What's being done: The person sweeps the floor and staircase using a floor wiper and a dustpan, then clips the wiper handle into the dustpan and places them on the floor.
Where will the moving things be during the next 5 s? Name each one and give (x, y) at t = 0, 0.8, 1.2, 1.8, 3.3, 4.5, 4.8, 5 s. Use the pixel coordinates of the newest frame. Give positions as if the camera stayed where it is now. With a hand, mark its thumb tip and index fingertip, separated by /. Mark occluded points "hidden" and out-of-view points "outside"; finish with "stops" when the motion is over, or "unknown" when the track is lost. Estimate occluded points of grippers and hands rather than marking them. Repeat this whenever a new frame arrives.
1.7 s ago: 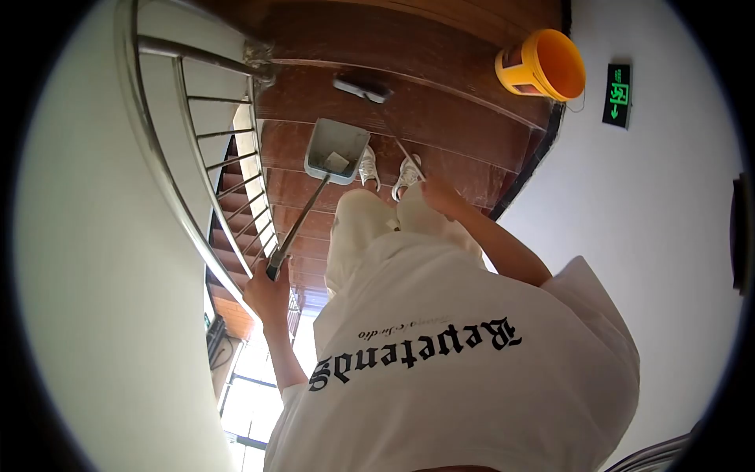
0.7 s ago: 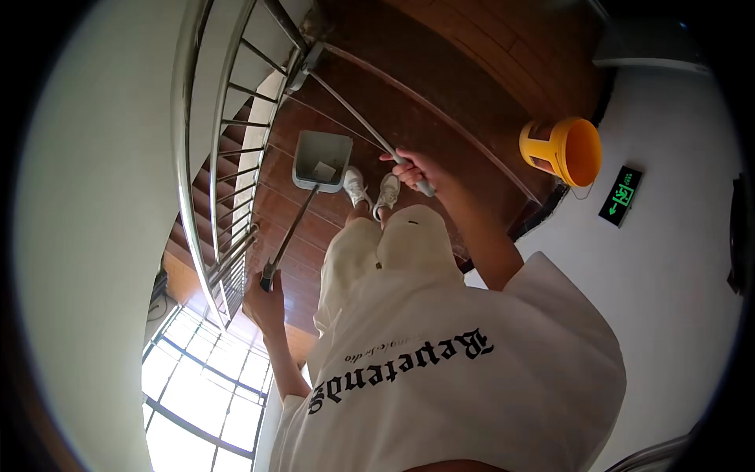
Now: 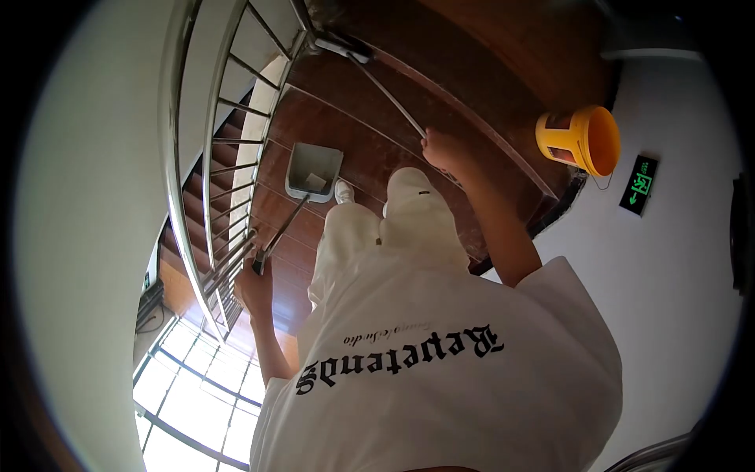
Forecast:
long-handled grey floor wiper: (343, 51) (311, 124) (347, 86) (328, 96) (290, 95) (292, 146) (282, 168) (272, 186)
grey long-handled dustpan: (313, 177) (309, 196) (311, 211) (287, 206) (261, 207) (266, 234) (253, 237) (246, 241)
left hand: (268, 259)/(257, 259) (261, 262)/(252, 262) (266, 273)/(256, 276) (244, 265)/(235, 268) (228, 258)/(221, 259) (230, 277)/(222, 280) (219, 276)/(212, 276) (214, 274)/(208, 273)
right hand: (425, 142)/(431, 144) (395, 233)/(401, 220) (407, 195)/(413, 185) (376, 196)/(385, 187) (354, 166)/(360, 163) (361, 241)/(366, 219) (338, 262)/(343, 243) (324, 287)/(330, 270)

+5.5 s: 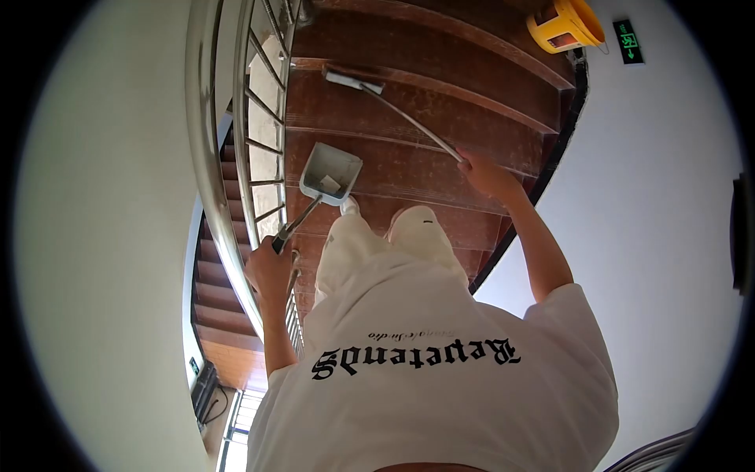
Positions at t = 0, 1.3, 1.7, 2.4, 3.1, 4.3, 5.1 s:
long-handled grey floor wiper: (355, 83) (299, 95) (323, 96) (508, 138) (476, 130) (585, 169) (572, 198)
grey long-handled dustpan: (329, 179) (331, 198) (344, 189) (464, 198) (485, 202) (564, 222) (554, 227)
left hand: (289, 243)/(276, 245) (296, 262)/(282, 268) (305, 253)/(291, 257) (419, 250)/(400, 250) (446, 241)/(430, 237) (545, 237)/(536, 229) (536, 233)/(529, 221)
right hand: (462, 163)/(459, 145) (406, 142)/(405, 143) (438, 156)/(428, 140) (563, 227)/(560, 216) (541, 209)/(537, 201) (570, 237)/(568, 230) (544, 279)/(543, 273)

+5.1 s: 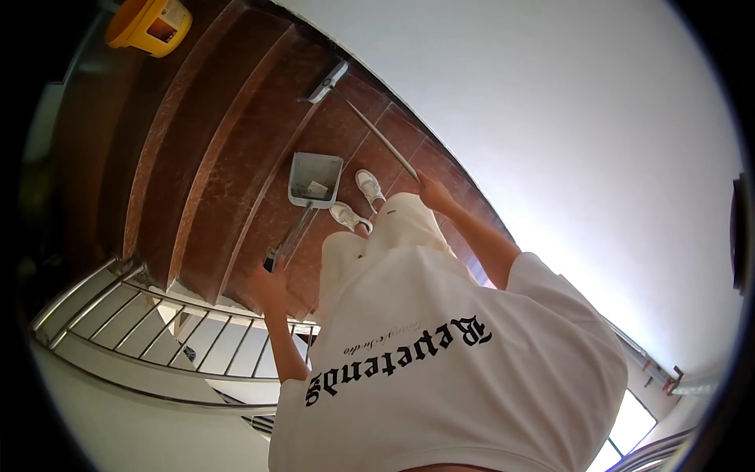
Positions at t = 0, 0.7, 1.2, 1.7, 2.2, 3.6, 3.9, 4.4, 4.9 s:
long-handled grey floor wiper: (328, 83) (350, 112) (361, 113) (349, 103) (318, 143) (276, 203) (243, 270) (235, 283) (240, 288)
grey long-handled dustpan: (315, 185) (322, 192) (309, 200) (295, 206) (291, 215) (253, 282) (239, 312) (236, 334) (238, 353)
left hand: (283, 260)/(266, 265) (287, 267)/(272, 273) (287, 273)/(273, 279) (283, 284)/(271, 287) (284, 285)/(272, 290) (261, 345)/(253, 345) (253, 364)/(246, 364) (256, 380)/(253, 383) (261, 394)/(258, 397)
right hand: (419, 184)/(417, 171) (449, 210)/(450, 204) (463, 176)/(466, 174) (386, 130)/(386, 125) (380, 184)/(380, 176) (342, 247)/(342, 233) (319, 295)/(314, 283) (313, 290)/(310, 286) (301, 307)/(301, 302)

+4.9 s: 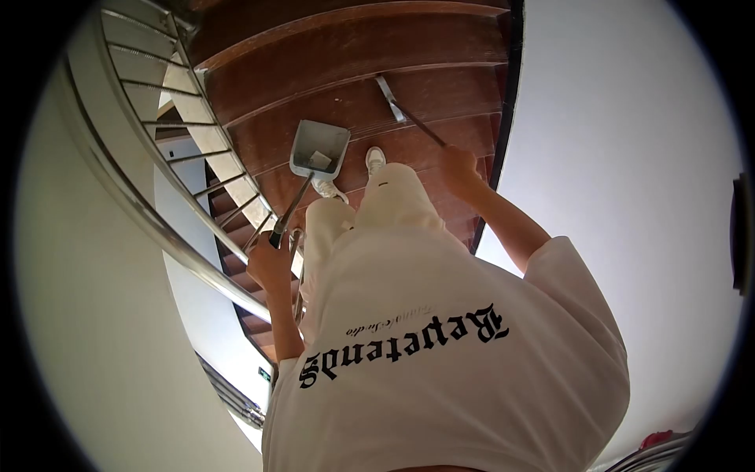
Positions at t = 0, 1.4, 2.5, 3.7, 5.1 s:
long-handled grey floor wiper: (392, 100) (224, 167) (228, 176) (257, 236) (268, 244)
grey long-handled dustpan: (317, 155) (230, 215) (245, 225) (279, 265) (300, 282)
left hand: (288, 234)/(272, 238) (237, 276)/(233, 282) (268, 289)/(264, 296) (291, 305)/(288, 310) (310, 317)/(307, 323)
right hand: (449, 165)/(449, 162) (274, 194)/(272, 186) (269, 199)/(264, 190) (327, 225)/(313, 218) (335, 238)/(320, 230)

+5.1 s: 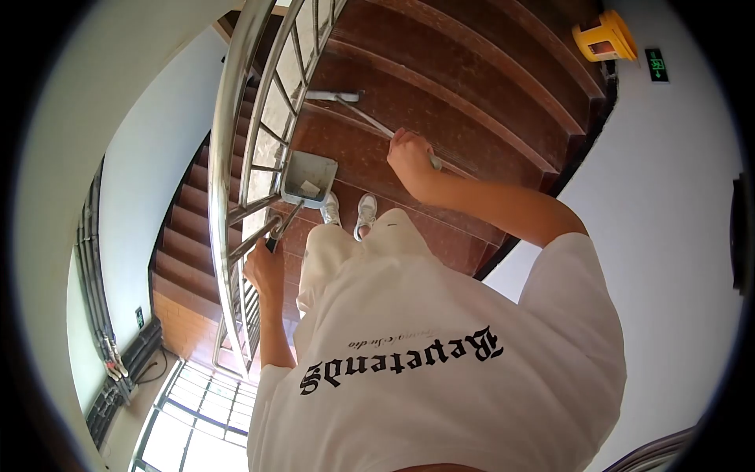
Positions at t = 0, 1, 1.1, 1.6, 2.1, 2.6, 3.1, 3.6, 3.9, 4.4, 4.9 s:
long-handled grey floor wiper: (334, 97) (333, 50) (333, 51) (318, 88) (313, 113) (294, 136) (296, 133) (336, 141) (313, 137) (357, 148) (421, 174)
grey long-handled dustpan: (308, 184) (294, 179) (295, 178) (290, 182) (287, 186) (292, 194) (306, 195) (313, 189) (316, 189) (360, 202) (418, 232)
left hand: (280, 241)/(267, 247) (265, 238)/(253, 244) (265, 239)/(254, 244) (259, 242)/(248, 248) (257, 249)/(246, 251) (259, 270)/(249, 272) (270, 266)/(259, 267) (271, 256)/(258, 259) (269, 256)/(258, 255) (307, 271)/(295, 268) (348, 307)/(344, 296)
right hand: (414, 151)/(404, 132) (419, 88)/(415, 73) (417, 87)/(413, 71) (414, 138)/(409, 122) (455, 190)/(458, 187) (399, 216)/(404, 212) (371, 214)/(374, 211) (407, 238)/(410, 236) (392, 227)/(395, 228) (426, 241)/(427, 239) (482, 266)/(480, 261)

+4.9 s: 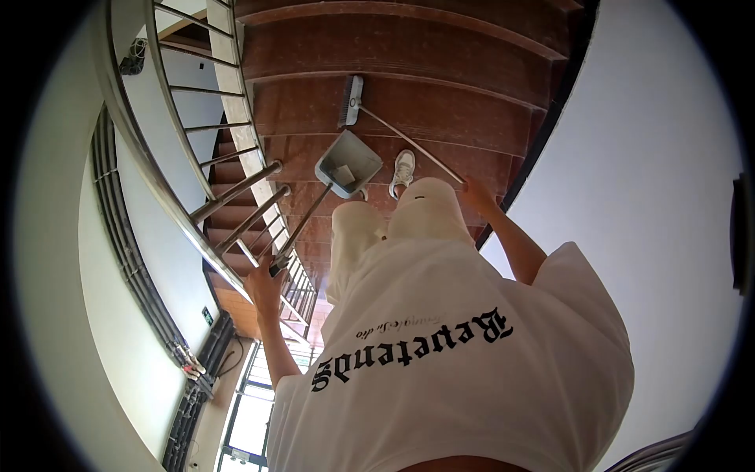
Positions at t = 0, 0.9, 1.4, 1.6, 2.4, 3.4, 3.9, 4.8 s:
long-handled grey floor wiper: (354, 101) (388, 108) (484, 113) (520, 124) (551, 146) (539, 187) (546, 159) (534, 200)
grey long-handled dustpan: (346, 169) (367, 168) (435, 171) (465, 174) (493, 200) (511, 219) stops
left hand: (282, 268)/(274, 259) (310, 241)/(299, 239) (380, 240)/(363, 238) (417, 239)/(400, 238) (445, 241)/(433, 238) (474, 250)/(464, 241) (480, 247)/(472, 238) (479, 252)/(472, 245)
right hand: (464, 186)/(463, 180) (489, 209)/(491, 208) (550, 221)/(548, 220) (566, 234)/(564, 235) (542, 238)/(537, 237) (515, 281)/(512, 279) (522, 239)/(520, 236) (514, 293)/(512, 291)

